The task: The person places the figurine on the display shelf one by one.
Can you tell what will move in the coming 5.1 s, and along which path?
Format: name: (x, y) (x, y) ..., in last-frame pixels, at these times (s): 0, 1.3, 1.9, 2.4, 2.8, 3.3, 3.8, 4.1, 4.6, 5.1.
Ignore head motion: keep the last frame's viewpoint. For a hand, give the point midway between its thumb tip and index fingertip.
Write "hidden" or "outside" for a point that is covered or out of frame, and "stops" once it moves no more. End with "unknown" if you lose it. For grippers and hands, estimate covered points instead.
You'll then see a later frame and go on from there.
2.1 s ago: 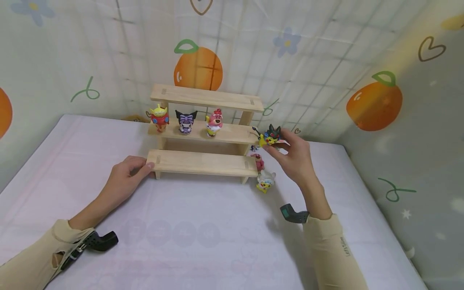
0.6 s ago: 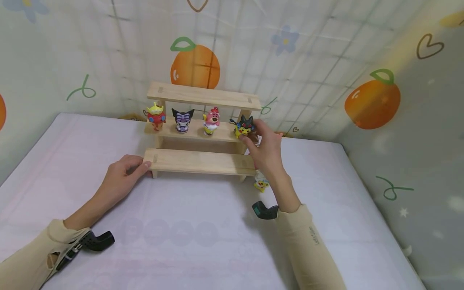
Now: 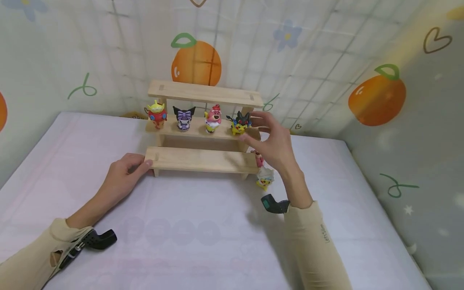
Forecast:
coral-hooded green figurine: hidden (277, 139) (278, 139) (277, 139) (277, 137) (280, 141) (281, 149) (267, 151) (243, 154) (227, 156)
right hand: (259, 127) (297, 135) (290, 139) (290, 141) (291, 140) (292, 144) (293, 151) (281, 153) (258, 157) (243, 159)

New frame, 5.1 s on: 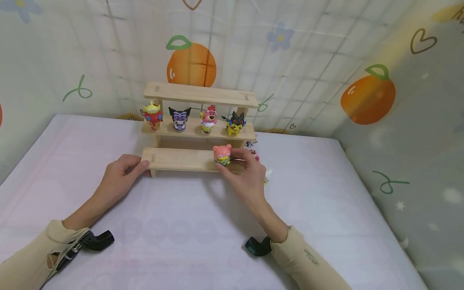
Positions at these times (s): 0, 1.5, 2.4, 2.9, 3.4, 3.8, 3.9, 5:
coral-hooded green figurine: (223, 155) (178, 152) (154, 151) stops
right hand: (238, 158) (195, 154) (172, 152) (173, 153) (174, 153) (198, 158) (203, 157) (280, 157)

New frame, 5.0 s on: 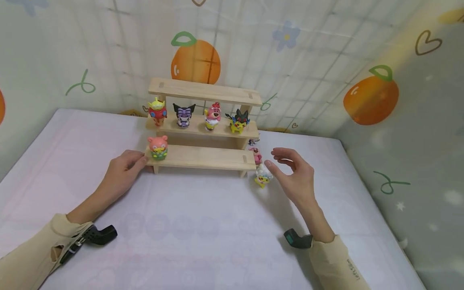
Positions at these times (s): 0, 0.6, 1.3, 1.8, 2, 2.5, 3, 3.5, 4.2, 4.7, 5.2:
white-hooded yellow figurine: (262, 176) (263, 175) (267, 173) (271, 164) (268, 159) (243, 156) (233, 153) (208, 148) (187, 147) stops
right hand: (283, 156) (274, 170) (277, 173) (280, 165) (277, 160) (255, 158) (245, 155) (222, 150) (202, 149) (201, 149) (221, 153)

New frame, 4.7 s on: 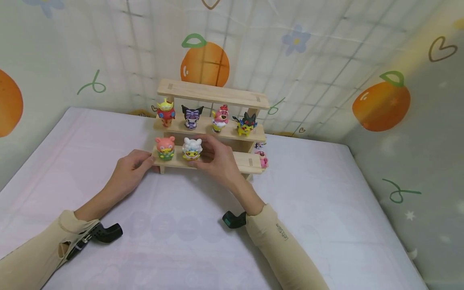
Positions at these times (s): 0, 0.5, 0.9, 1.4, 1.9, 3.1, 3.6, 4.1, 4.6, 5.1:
pink bear figurine on round base: (263, 160) (263, 160) (263, 160) (263, 160) (265, 161) (273, 156) (263, 159) (253, 162) (234, 161) (217, 157)
right hand: (207, 151) (228, 156) (253, 160) (286, 151) (276, 159) (284, 154) (275, 158) (265, 162) (248, 161) (232, 157)

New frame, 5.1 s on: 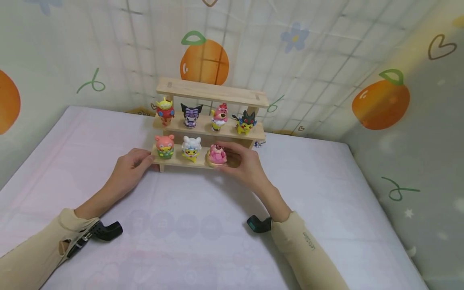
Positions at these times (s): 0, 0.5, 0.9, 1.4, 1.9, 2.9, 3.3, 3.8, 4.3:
small purple and white figurine: (258, 144) (258, 144) (258, 144) (258, 144) (258, 144) (259, 145) (258, 145) (259, 146) (264, 152)
right hand: (231, 155) (229, 155) (247, 157) (289, 153) (292, 155) (274, 141) (271, 137) (273, 140) (275, 151)

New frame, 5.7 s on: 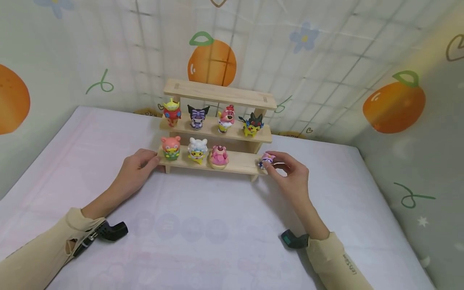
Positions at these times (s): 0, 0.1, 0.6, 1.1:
small purple and white figurine: (266, 162) (266, 162) (258, 160) (249, 160)
right hand: (279, 158) (279, 159) (271, 159) (263, 158)

